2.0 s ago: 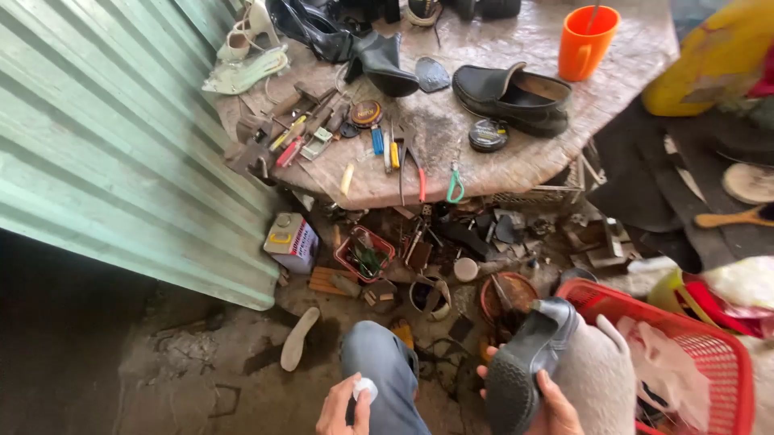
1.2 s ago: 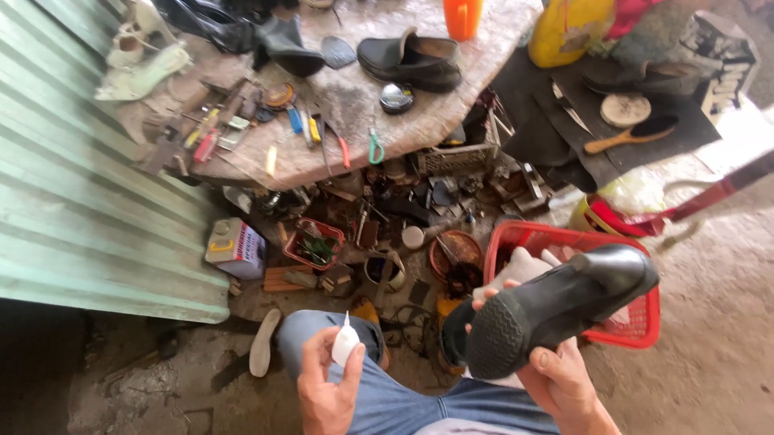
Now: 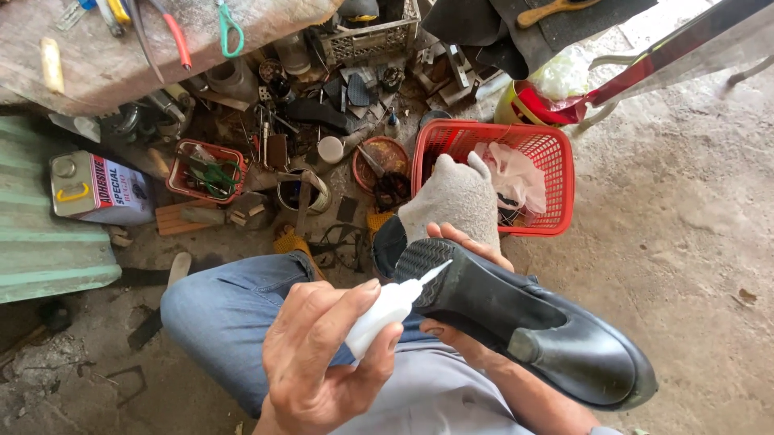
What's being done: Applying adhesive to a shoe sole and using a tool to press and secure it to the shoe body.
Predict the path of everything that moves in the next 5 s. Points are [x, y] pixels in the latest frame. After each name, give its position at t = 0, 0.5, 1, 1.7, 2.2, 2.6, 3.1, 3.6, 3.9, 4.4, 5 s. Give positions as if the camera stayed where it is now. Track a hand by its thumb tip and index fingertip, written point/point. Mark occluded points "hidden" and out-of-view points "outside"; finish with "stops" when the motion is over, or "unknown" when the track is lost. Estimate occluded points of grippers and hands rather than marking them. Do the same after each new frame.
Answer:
black high-heeled ankle boot: [522, 324] [522, 324] [520, 321] [533, 325] [540, 308] [562, 289] [573, 259] [548, 231] [521, 214] [524, 208] [507, 208]
small white glue bottle: [385, 314] [385, 309] [384, 301] [387, 317] [382, 317] [391, 304] [400, 303] [395, 309] [383, 319] [390, 299] [373, 314]
left hand: [394, 326]/[372, 290] [393, 320]/[373, 285] [391, 314]/[373, 277] [396, 332]/[377, 294] [391, 329]/[370, 295] [400, 315]/[381, 283] [410, 317]/[392, 282] [403, 320]/[386, 290] [392, 329]/[371, 300] [399, 305]/[382, 276] [382, 320]/[364, 293]
right hand: [428, 330]/[461, 241] [429, 326]/[472, 244] [426, 319]/[470, 239] [435, 314]/[494, 236] [441, 295]/[502, 222] [453, 271]/[495, 214] [471, 282]/[490, 222] [493, 267]/[479, 209] [507, 237]/[463, 207] [497, 237]/[468, 200] [505, 220]/[462, 195]

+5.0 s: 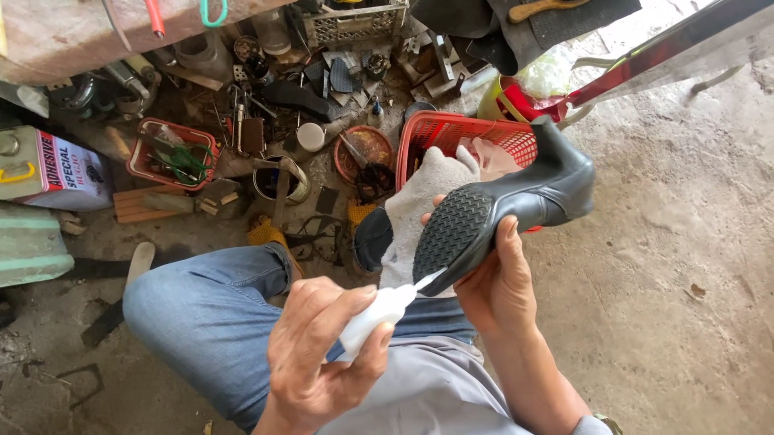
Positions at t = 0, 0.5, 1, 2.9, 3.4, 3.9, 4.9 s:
black high-heeled ankle boot: [508, 208] [490, 210] [493, 204] [400, 252] [368, 265] [336, 278] [364, 244]
small white glue bottle: [377, 318] [372, 319] [367, 316] hidden hidden [241, 303] [276, 331]
right hand: [508, 220]/[461, 192] [503, 209]/[450, 191] [508, 204]/[455, 184] [401, 292]/[418, 220] [379, 269]/[356, 233] [355, 300]/[350, 243] [381, 245]/[380, 208]

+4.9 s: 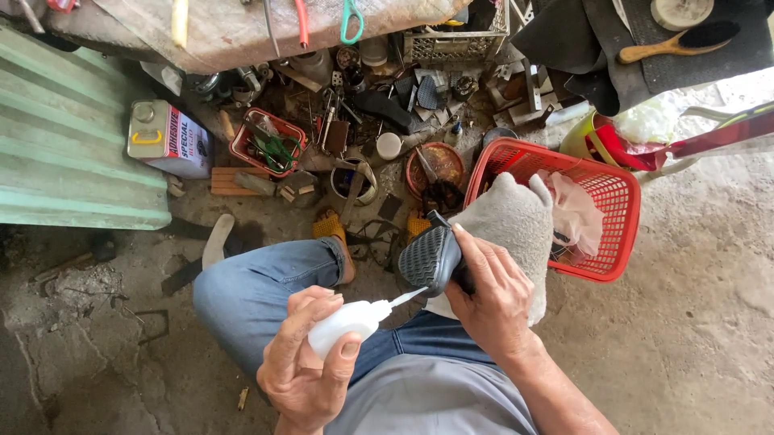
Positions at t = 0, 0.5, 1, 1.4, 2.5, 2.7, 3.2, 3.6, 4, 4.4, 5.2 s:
black high-heeled ankle boot: [435, 261] [425, 275] [426, 275] [432, 273] [445, 276] [447, 277] [447, 275] [450, 278] [450, 278] [448, 284] [458, 278]
small white glue bottle: [347, 325] [355, 324] [371, 318] [374, 317] [392, 302] [389, 304] [391, 298] [397, 293] [395, 294] [377, 304] [396, 299]
left hand: [352, 339]/[333, 308] [362, 338]/[340, 307] [382, 330]/[355, 300] [384, 329]/[356, 299] [403, 311]/[377, 281] [399, 314]/[375, 285] [402, 306]/[376, 277] [408, 301]/[384, 272] [407, 302]/[383, 274] [387, 312]/[362, 285] [407, 306]/[384, 278]
right hand: [451, 266]/[458, 230] [421, 297]/[429, 268] [424, 296]/[442, 247] [428, 292]/[448, 242] [431, 301]/[430, 284] [437, 298]/[433, 282] [443, 291]/[437, 275] [439, 295]/[435, 278] [440, 295]/[437, 280] [453, 283]/[440, 267] [449, 292]/[448, 279]

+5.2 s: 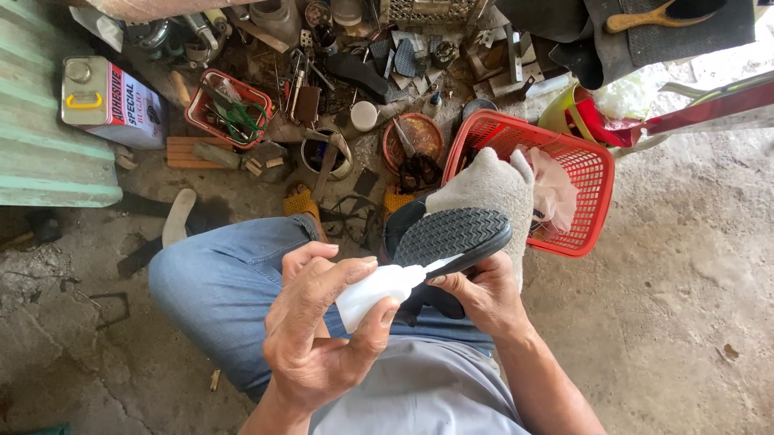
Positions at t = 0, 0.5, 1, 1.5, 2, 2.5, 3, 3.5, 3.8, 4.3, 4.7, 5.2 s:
black high-heeled ankle boot: [441, 262] [443, 263] [439, 271] [447, 270] [447, 272] [450, 279] [454, 273] [449, 285] [450, 274] [459, 272] [457, 275] [468, 310]
small white glue bottle: [379, 294] [374, 295] [374, 292] [386, 285] [390, 284] [383, 294] [391, 289] [384, 296] [396, 294] [392, 298] [387, 303] [393, 296]
left hand: [391, 302]/[364, 271] [386, 302]/[360, 272] [388, 300]/[362, 271] [399, 293]/[376, 264] [404, 290]/[383, 263] [395, 301]/[368, 274] [404, 296]/[379, 269] [398, 305]/[371, 275] [407, 302]/[382, 275] [405, 305]/[380, 277] [399, 310]/[374, 281] [405, 305]/[381, 277]
right hand: [432, 277]/[431, 263] [440, 273]/[434, 255] [450, 267]/[436, 249] [453, 269]/[439, 253] [461, 265]/[447, 247] [474, 257]/[437, 233] [470, 258]/[438, 236] [476, 249]/[435, 225] [469, 265]/[448, 240] [476, 262]/[457, 239] [484, 256]/[454, 229] [477, 263]/[427, 248]

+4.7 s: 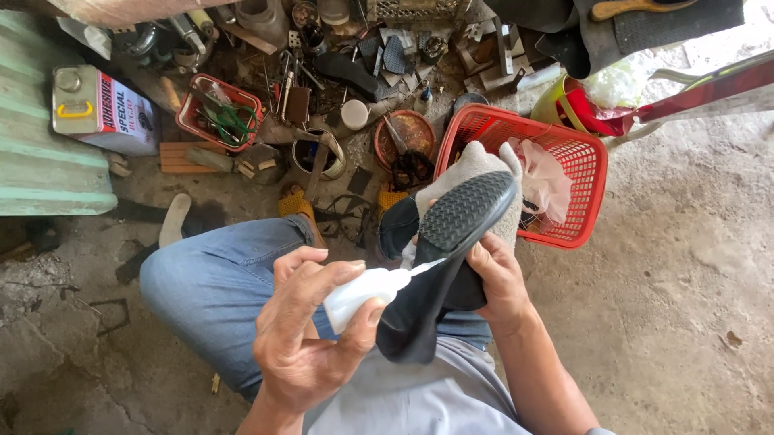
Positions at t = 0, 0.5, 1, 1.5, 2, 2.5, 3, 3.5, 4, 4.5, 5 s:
black high-heeled ankle boot: [443, 268] [457, 302] [457, 310] [453, 310] [473, 311] [469, 303] [449, 295] [463, 285] [484, 285] stops
small white glue bottle: [365, 296] [371, 289] [397, 288] [386, 288] [364, 287] [379, 249] [391, 216] [388, 211] [393, 212] stops
left hand: [378, 303]/[351, 275] [384, 298]/[358, 271] [408, 295]/[389, 268] [400, 294]/[379, 268] [375, 294]/[353, 267] [390, 254]/[372, 231] [401, 222]/[388, 203] [397, 216]/[385, 199] [403, 220]/[389, 200] stops
right hand: [468, 247]/[439, 222] [463, 256]/[415, 243] [460, 261]/[420, 263] [461, 262]/[418, 284] [455, 246]/[401, 237] [433, 252]/[406, 240] [436, 236]/[409, 230] [444, 234]/[411, 227] [447, 232]/[415, 227] [444, 231]/[415, 225] [480, 223]/[416, 229]

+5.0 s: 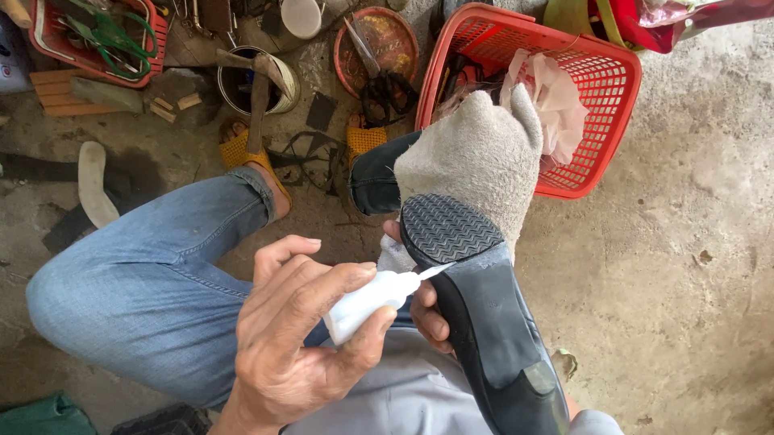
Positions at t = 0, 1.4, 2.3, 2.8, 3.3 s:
black high-heeled ankle boot: [484, 317] [335, 291] [55, 350] outside outside
right hand: [487, 233]/[398, 228] [377, 272]/[340, 239] [370, 331]/[331, 304] [439, 208]/[464, 169] [434, 207]/[460, 165]

